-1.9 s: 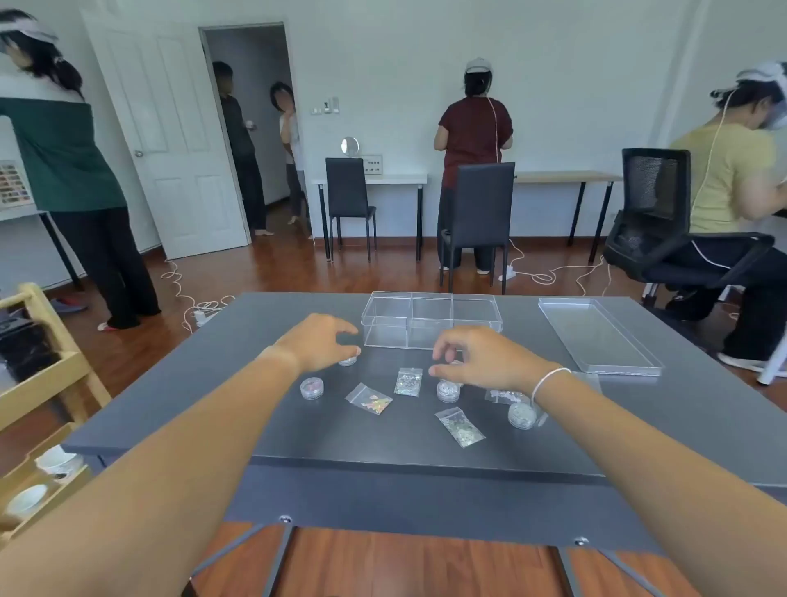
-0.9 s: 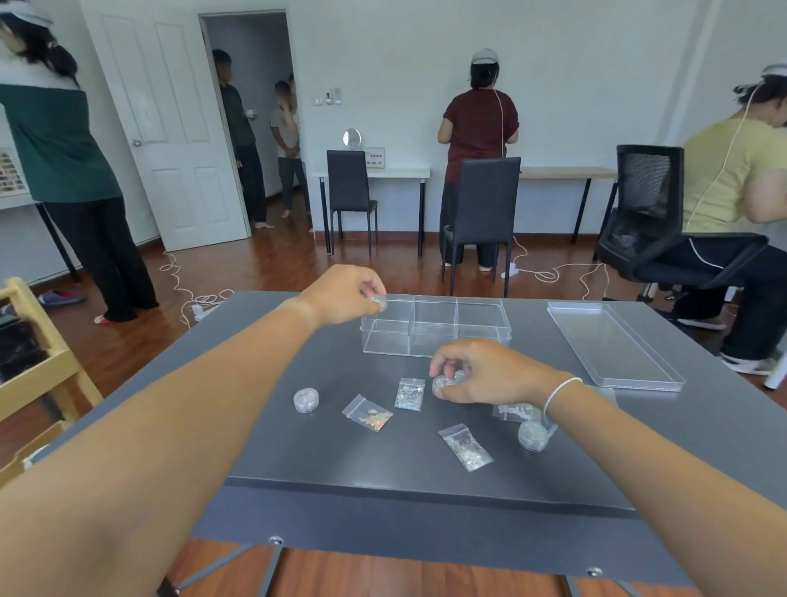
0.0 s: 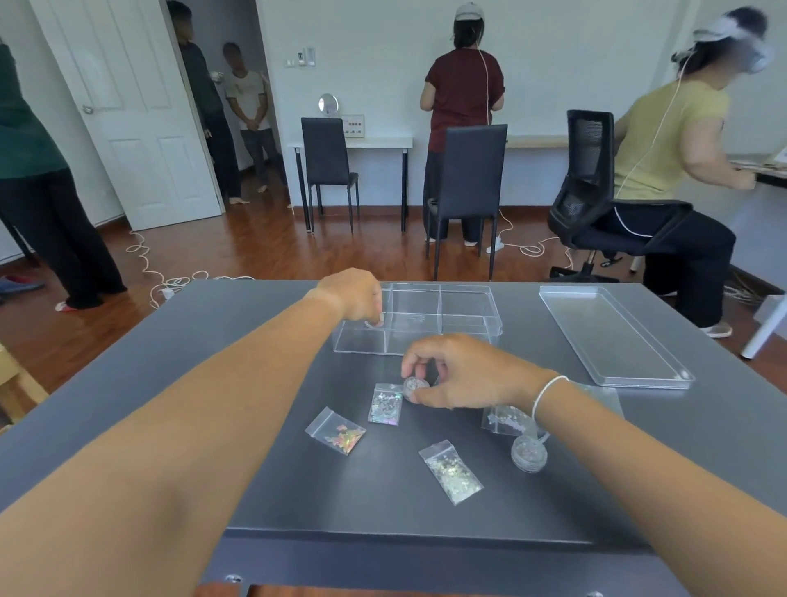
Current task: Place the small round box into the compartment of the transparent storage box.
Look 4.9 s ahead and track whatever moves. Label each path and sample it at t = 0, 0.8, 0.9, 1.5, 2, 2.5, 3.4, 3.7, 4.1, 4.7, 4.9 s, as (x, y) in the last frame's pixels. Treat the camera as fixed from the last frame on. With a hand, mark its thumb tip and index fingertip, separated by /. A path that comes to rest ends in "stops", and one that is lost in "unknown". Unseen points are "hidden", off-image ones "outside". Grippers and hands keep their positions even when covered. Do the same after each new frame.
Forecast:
small round jar of white glitter: (414, 388) (369, 304) (367, 311) (371, 322) stops
small round jar of pink glitter: (265, 416) (265, 416) (265, 416) (265, 416) (265, 416) (265, 416) (294, 387) (345, 316) (350, 324) (356, 332) (354, 332)
small round jar of silver glitter: (529, 453) (529, 453) (529, 453) (529, 453) (529, 453) (529, 453) (517, 442) hidden hidden hidden hidden
left hand: (375, 321)/(378, 321) (337, 316)/(343, 307) (337, 316)/(342, 307) (337, 319)/(343, 309) (337, 319)/(343, 308) (301, 340)/(313, 329) (311, 402)/(316, 393) (356, 326)/(363, 316) (362, 316)/(369, 306) (360, 342)/(355, 326) (354, 341)/(354, 330)
right hand: (405, 394)/(402, 380) (359, 308)/(364, 303) (357, 316)/(361, 310) (366, 344)/(367, 333) (367, 324)/(366, 325) (401, 345)/(404, 355) (484, 468)/(503, 464) (452, 433)/(466, 426) (418, 365)/(429, 359) (414, 346)/(421, 338) (413, 346)/(423, 338)

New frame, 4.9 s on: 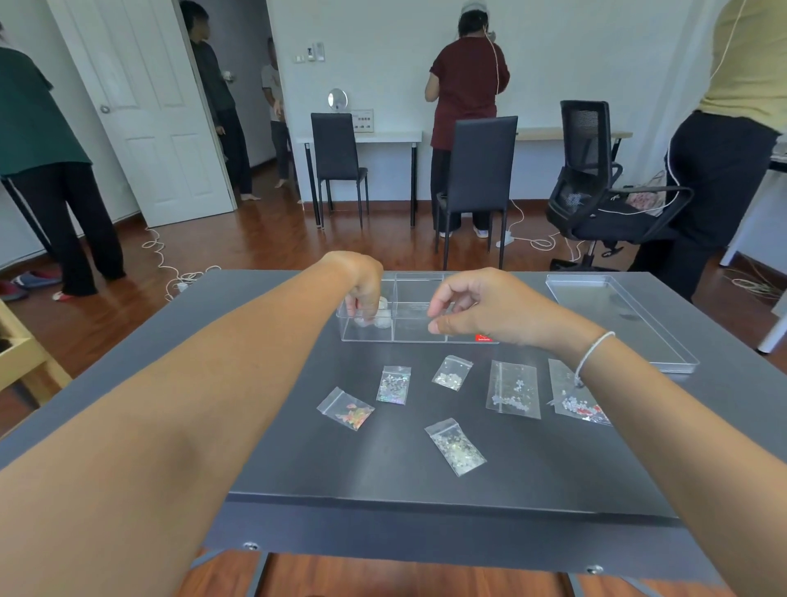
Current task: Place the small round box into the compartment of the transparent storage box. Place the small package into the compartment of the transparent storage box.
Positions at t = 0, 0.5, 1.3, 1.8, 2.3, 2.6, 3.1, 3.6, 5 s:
small round jar of silver glitter: hidden hidden (388, 289) (372, 305) (382, 316) (379, 316) (378, 326) stops
left hand: (364, 326)/(364, 316) (362, 330)/(360, 322) (353, 294)/(356, 276) (350, 304)/(353, 283) (349, 302)/(352, 282) (350, 303)/(352, 282) (350, 303)/(352, 283) (351, 305)/(352, 283) (344, 412)/(351, 395)
right hand: (420, 328)/(429, 320) (417, 326)/(426, 319) (383, 290)/(373, 285) (362, 306)/(359, 305) (368, 317)/(375, 310) (369, 320)/(364, 313) (372, 328)/(367, 321) (373, 315)/(366, 314) (387, 391)/(393, 370)

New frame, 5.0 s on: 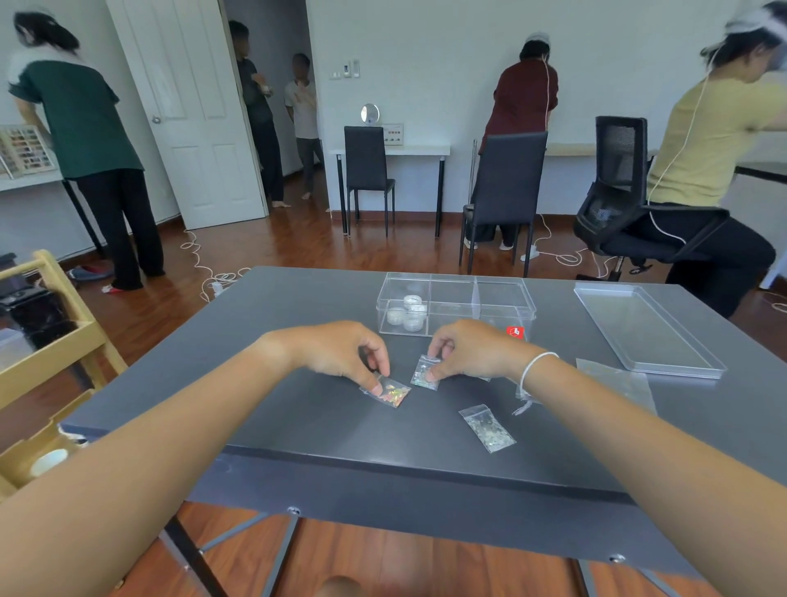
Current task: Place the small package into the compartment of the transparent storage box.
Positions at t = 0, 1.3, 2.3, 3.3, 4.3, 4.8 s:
small bag of orange sequins: (387, 391) (374, 379) (434, 284) (459, 322) stops
small bag of iridescent blue sequins: (427, 373) (455, 290) (455, 322) hidden hidden hidden
small bag of pale gold sequins: (487, 428) (487, 428) (487, 428) (487, 428) (487, 426) (450, 292)
small bag of white sequins: (484, 365) (484, 365) (484, 365) (484, 365) (483, 365) (485, 336)
left hand: (383, 393)/(390, 378) (375, 368)/(381, 376) (442, 270)/(454, 266) (458, 286)/(470, 284) (479, 425)/(484, 413) (443, 275)/(459, 274)
right hand: (422, 378)/(427, 360) (470, 274)/(458, 279) (481, 277)/(461, 286) (481, 338)/(476, 337) (473, 367)/(476, 355) (478, 336)/(477, 324)

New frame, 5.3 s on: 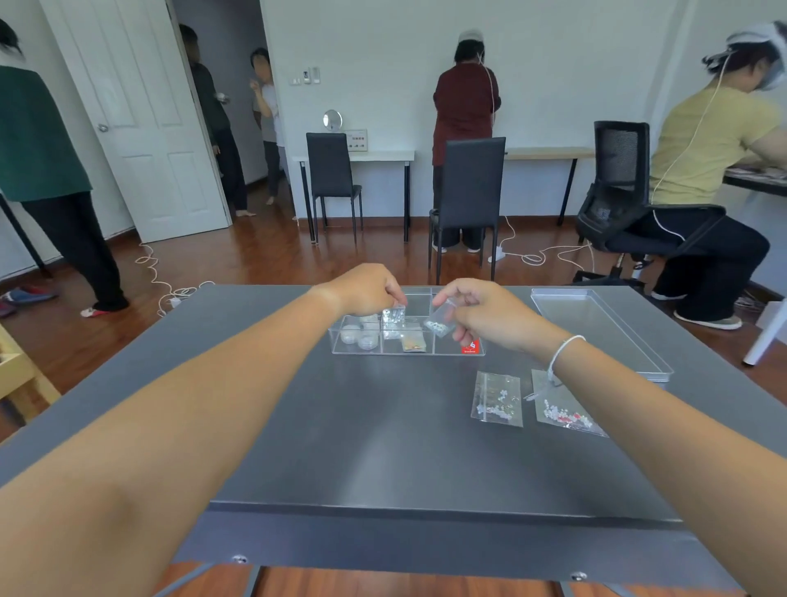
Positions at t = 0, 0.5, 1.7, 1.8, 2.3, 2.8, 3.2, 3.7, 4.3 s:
small bag of pale gold sequins: (393, 321) (406, 340) stops
small bag of white sequins: (439, 319) (428, 297) (412, 338) (412, 338) hidden hidden hidden hidden hidden
clear bag of pale blue gems: (497, 399) (497, 399) (497, 399) (497, 399) (497, 399) (494, 398) (480, 374) (457, 285) (462, 324)
clear bag of red and white gems: (566, 407) (566, 407) (566, 407) (566, 407) (566, 407) (587, 414) (576, 410) (556, 354) (531, 299)
left hand: (395, 301)/(406, 305) (397, 311)/(407, 308) (395, 311)/(398, 296) (404, 307)/(410, 294) (510, 372)/(510, 354) (500, 392)/(503, 376) (488, 357)/(494, 354) (448, 264)/(459, 262) (456, 299)/(465, 300)
right hand: (456, 310)/(433, 306) (438, 288)/(422, 276) (425, 300)/(416, 293) (436, 293)/(426, 290) (524, 363)/(517, 348) (543, 395)/(535, 367) (537, 376)/(529, 365) (523, 328)/(522, 318) (511, 272)/(508, 267)

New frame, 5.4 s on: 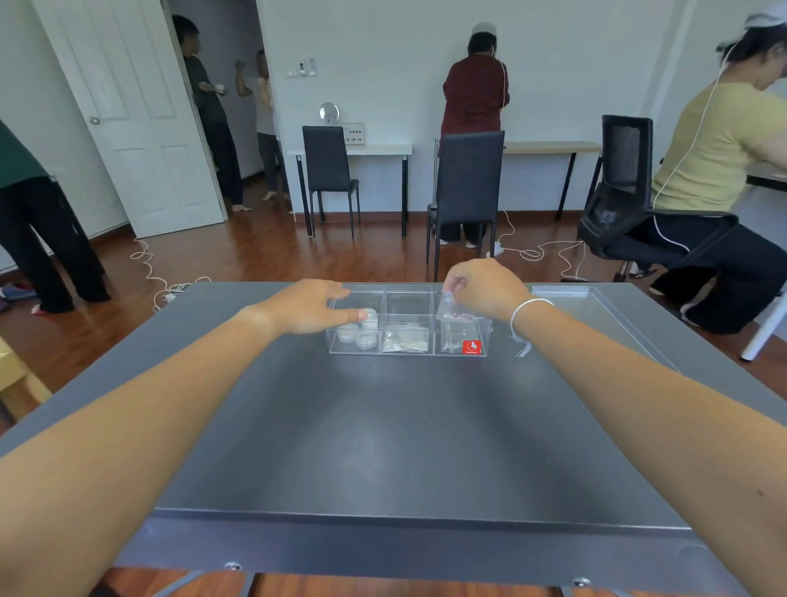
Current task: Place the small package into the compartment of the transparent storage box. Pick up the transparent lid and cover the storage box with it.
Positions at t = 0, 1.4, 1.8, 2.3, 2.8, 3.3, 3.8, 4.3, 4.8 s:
clear bag of red and white gems: (459, 315) (460, 331) stops
transparent rectangular lid: (599, 314) (599, 314) (599, 314) (599, 314) (639, 340) (646, 328) (569, 268) (458, 247) (402, 281)
left hand: (365, 316)/(348, 291) (365, 316)/(349, 295) (431, 289)/(430, 270) (600, 377)/(599, 356) (609, 382)/(612, 363) (580, 328)/(586, 332) (481, 250)/(497, 245) (361, 243)/(374, 239) (317, 288)/(321, 294)
right hand: (468, 292)/(445, 298) (476, 313)/(475, 323) (549, 287)/(541, 297) (653, 340)/(645, 338) (661, 352)/(646, 345) (660, 314)/(648, 329) (611, 287)/(614, 283) (536, 270)/(536, 263) (484, 261)/(487, 268)

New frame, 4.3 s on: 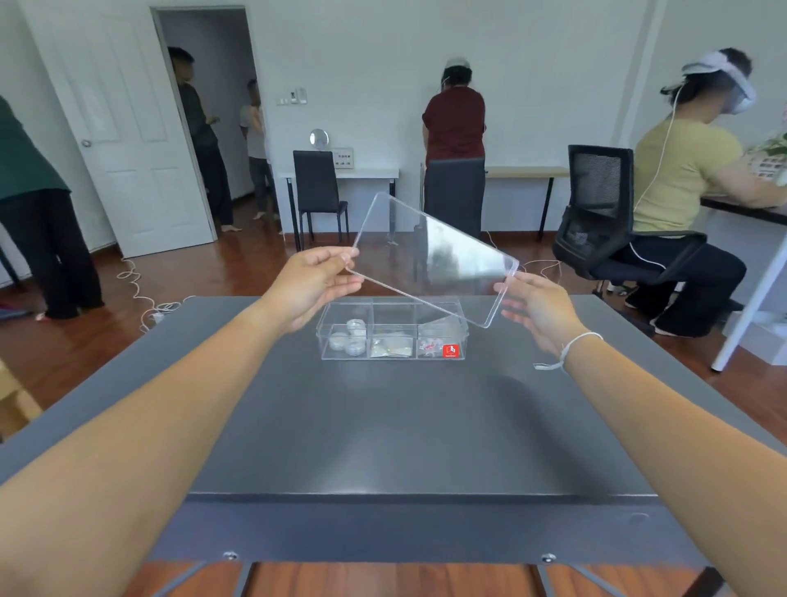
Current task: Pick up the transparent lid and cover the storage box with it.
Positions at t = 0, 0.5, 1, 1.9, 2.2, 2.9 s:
transparent rectangular lid: (430, 260) (387, 289) (390, 306) (392, 309) (391, 310) (400, 313)
left hand: (349, 257)/(360, 254) (309, 299)/(312, 304) (315, 314)/(314, 323) (326, 311)/(325, 303) (329, 308)/(328, 294) (337, 311)/(334, 300)
right hand: (503, 281)/(503, 275) (458, 273)/(461, 280) (457, 292)/(457, 294) (460, 301)/(458, 293) (454, 302)/(457, 293) (463, 304)/(462, 295)

